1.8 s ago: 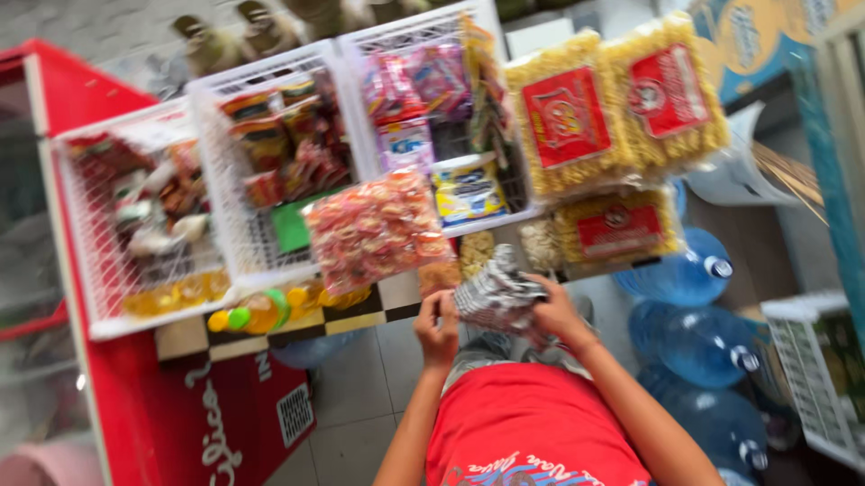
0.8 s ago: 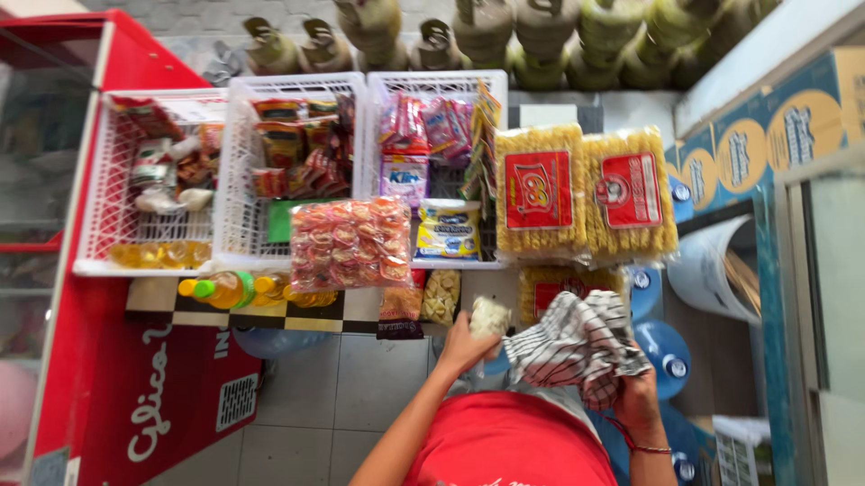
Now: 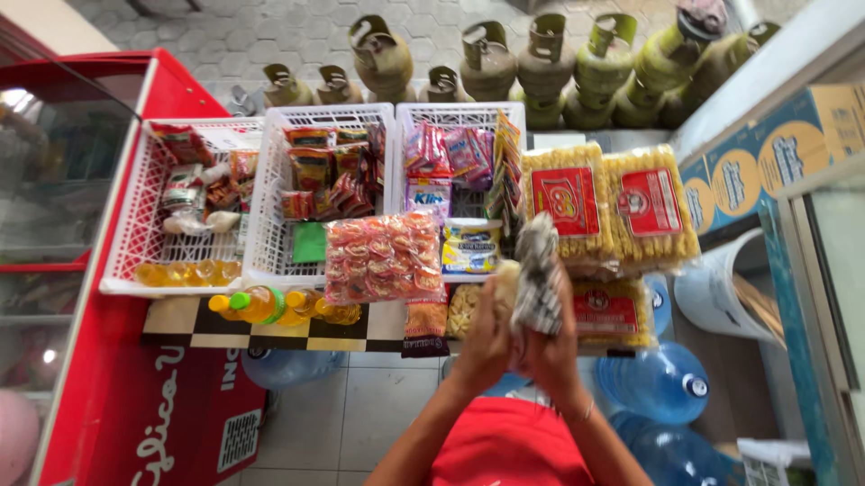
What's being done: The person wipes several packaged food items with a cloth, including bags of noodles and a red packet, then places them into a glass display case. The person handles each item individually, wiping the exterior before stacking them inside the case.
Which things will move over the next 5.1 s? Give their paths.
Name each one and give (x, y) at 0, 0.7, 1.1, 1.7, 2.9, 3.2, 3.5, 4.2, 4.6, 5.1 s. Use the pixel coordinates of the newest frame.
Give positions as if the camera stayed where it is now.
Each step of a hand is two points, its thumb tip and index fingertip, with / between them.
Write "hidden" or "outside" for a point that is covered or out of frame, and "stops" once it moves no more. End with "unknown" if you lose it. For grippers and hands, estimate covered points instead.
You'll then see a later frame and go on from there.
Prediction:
black-and-white checkered cloth: (537, 274) (533, 274) (537, 289) (570, 317) (550, 302) (542, 320) (549, 317) (540, 285) (532, 308) (529, 319)
small clear bag of white crackers: (506, 286) (504, 289) (506, 299) (532, 317) (492, 279) (496, 292) (517, 303) (504, 303) (464, 262) (468, 261)
left hand: (512, 305)/(502, 273) (520, 321)/(514, 280) (504, 317)/(509, 284) (533, 329)/(519, 283) (490, 297)/(500, 270) (496, 299)/(505, 276) (516, 307)/(514, 274) (503, 299)/(506, 277) (454, 258)/(474, 254) (460, 269)/(469, 259)
right hand: (528, 306)/(550, 264) (531, 308)/(541, 273) (525, 324)/(535, 277) (575, 324)/(539, 305) (515, 342)/(514, 333) (540, 332)/(522, 320) (559, 319)/(541, 304) (524, 314)/(527, 291) (499, 353)/(495, 327) (492, 349)/(500, 312)

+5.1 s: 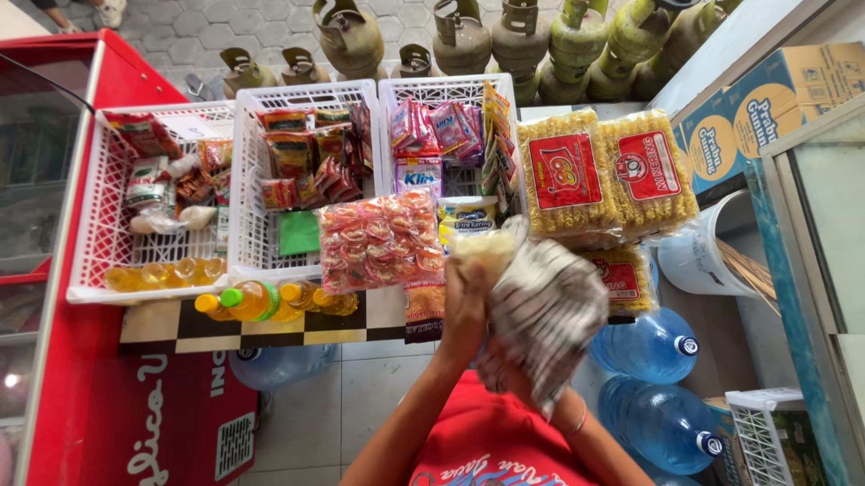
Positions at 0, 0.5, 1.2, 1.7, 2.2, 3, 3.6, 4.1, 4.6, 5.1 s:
black-and-white checkered cloth: (543, 313) (496, 299) (534, 296) (537, 297) (515, 297) (486, 304) (561, 375) (628, 405) (612, 422) (565, 380)
small clear bag of white crackers: (482, 257) (444, 254) (495, 271) (498, 287) (496, 265) (507, 323) (516, 364) (526, 385) (568, 384) hidden
left hand: (474, 265)/(481, 255) (479, 278)/(459, 251) (499, 299)/(484, 272) (507, 318)/(496, 291) (481, 296)/(483, 265) (448, 326)/(475, 301) (523, 398)/(511, 367) (539, 391)/(511, 367) (549, 393)/(555, 374) (532, 378)/(519, 351)
right hand: (507, 344)/(513, 308) (541, 367)/(522, 333) (538, 298)/(535, 275) (538, 295)/(534, 269) (503, 298)/(507, 273) (487, 342)/(498, 304) (558, 397)/(554, 368) (619, 438)/(626, 424) (616, 438)/(606, 409) (586, 429)/(587, 378)

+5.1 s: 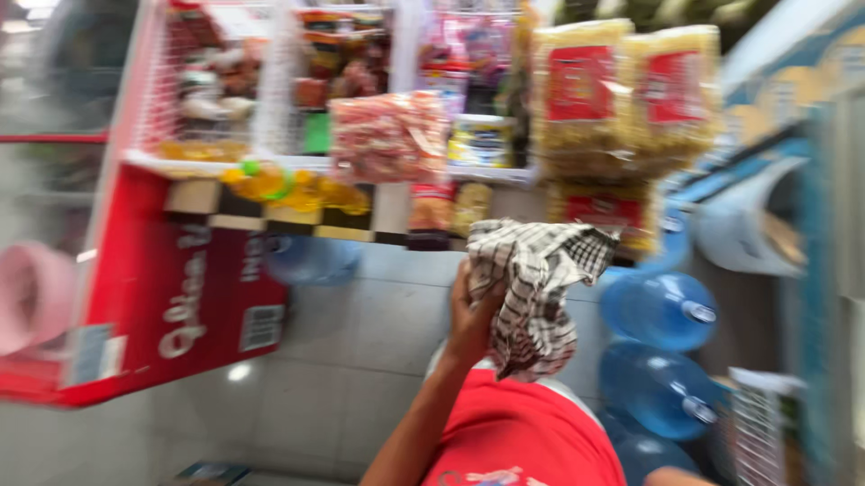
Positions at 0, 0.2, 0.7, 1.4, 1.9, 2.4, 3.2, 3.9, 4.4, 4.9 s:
black-and-white checkered cloth: (535, 290) (488, 255) (477, 225) (501, 212) (489, 290) (509, 247) (471, 213) (573, 198) (491, 181) (482, 187)
small clear bag of white crackers: hidden hidden hidden (467, 181) (475, 164) (458, 179) (464, 195) (468, 210) (448, 173) (452, 186)
left hand: (503, 282)/(497, 257) (459, 234)/(460, 211) (477, 242)/(471, 211) (465, 185)/(479, 171) (477, 177)/(469, 146) (444, 160)/(459, 156) (474, 222)/(480, 201) (472, 231)/(472, 193) (457, 188)/(454, 155) (460, 202)/(465, 182)
right hand: (540, 329)/(549, 278) (512, 299)/(515, 253) (461, 261)/(459, 233) (445, 230)/(478, 185) (514, 229)/(502, 213) (500, 225)/(509, 218) (473, 226)/(516, 179) (606, 180)/(623, 170) (454, 227)/(470, 197) (473, 219)/(485, 191)

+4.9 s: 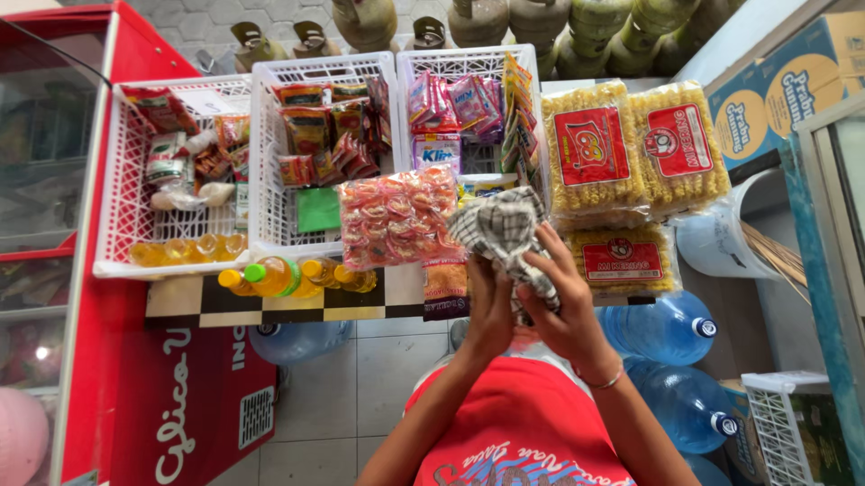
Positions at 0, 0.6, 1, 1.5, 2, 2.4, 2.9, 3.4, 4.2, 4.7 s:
black-and-white checkered cloth: (503, 236) (522, 234) (513, 305) (556, 219) (531, 286) stops
small clear bag of white crackers: (488, 256) (499, 274) (496, 249) (504, 239) (474, 259) (523, 310) (744, 388) outside outside outside
left hand: (501, 271)/(497, 246) (500, 285)/(491, 260) (512, 266)/(471, 247) (504, 261)/(490, 229) (467, 281)/(447, 256) (529, 330)/(500, 285) (717, 397)/(710, 343) outside outside (785, 395)/(772, 369)
right hand: (522, 289)/(529, 259) (540, 270)/(525, 251) (542, 284)/(511, 276) (520, 291)/(544, 259) (531, 282)/(553, 267) (551, 291)/(539, 275) (737, 429)/(719, 393) outside outside outside

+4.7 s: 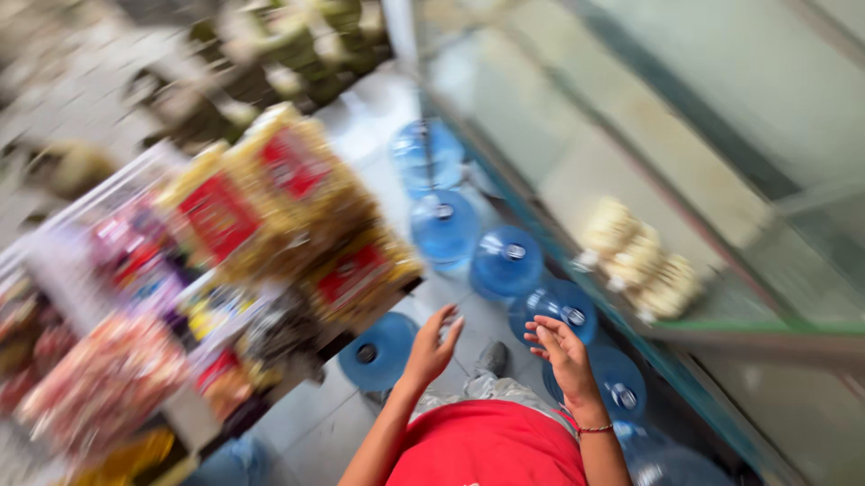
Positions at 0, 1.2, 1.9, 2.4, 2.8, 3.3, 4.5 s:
black-and-white checkered cloth: (281, 335) (331, 336) (315, 315) (213, 355) (149, 332) (181, 316) (285, 309)
small clear bag of yellow crackers: (259, 371) (270, 320) (272, 343) (159, 336) (167, 321) (176, 351) (126, 346)
left hand: (461, 324)/(453, 305) (270, 325)/(233, 314) (219, 349)/(235, 324) (56, 352)/(102, 319) (84, 368)/(131, 324) (65, 370)/(101, 328) (34, 363)/(59, 334)
right hand: (542, 329)/(534, 319) (318, 333)/(315, 320) (299, 310)/(305, 291) (199, 397)/(177, 372) (118, 383)/(96, 351) (130, 380)/(130, 344) (257, 300)/(261, 276)

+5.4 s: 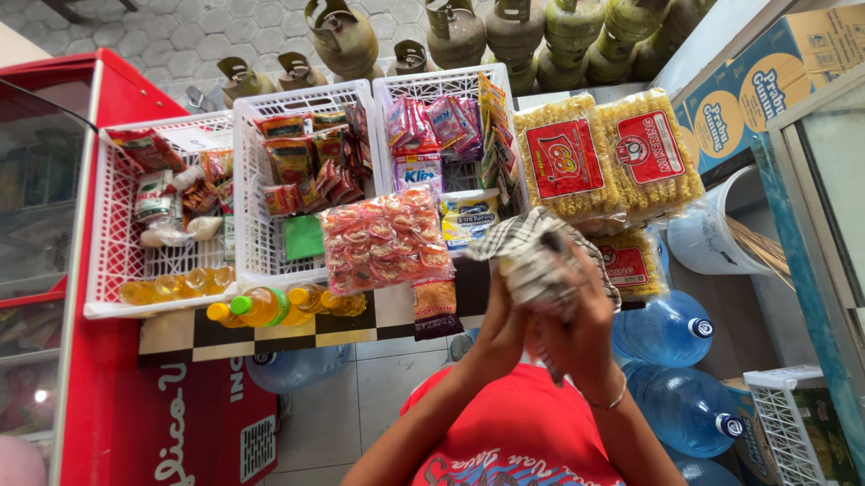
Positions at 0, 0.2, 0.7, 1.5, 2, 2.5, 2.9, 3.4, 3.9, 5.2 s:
black-and-white checkered cloth: (541, 263) (502, 264) (579, 263) (542, 306) (666, 291) (512, 313) (539, 233) (565, 282) (637, 247) (545, 295)
small clear bag of yellow crackers: (456, 246) (455, 241) (545, 277) (516, 251) (522, 268) (454, 252) (475, 237) (514, 277) (488, 280) (478, 265)
left hand: (529, 292)/(520, 248) (485, 265)/(470, 225) (541, 292)/(535, 255) (503, 269)/(499, 231) (510, 272)/(508, 237) (418, 257)/(431, 229) (459, 258)/(472, 226) (511, 281)/(502, 243) (475, 274)/(487, 250) (500, 286)/(469, 244)
right hand: (543, 294)/(552, 260) (520, 336)/(513, 296) (587, 283)/(585, 270) (509, 346)/(535, 295) (616, 297)/(629, 273) (517, 312)/(518, 304) (509, 306)/(531, 268) (526, 300)/(536, 283) (676, 266)/(643, 227) (543, 305)/(527, 295)

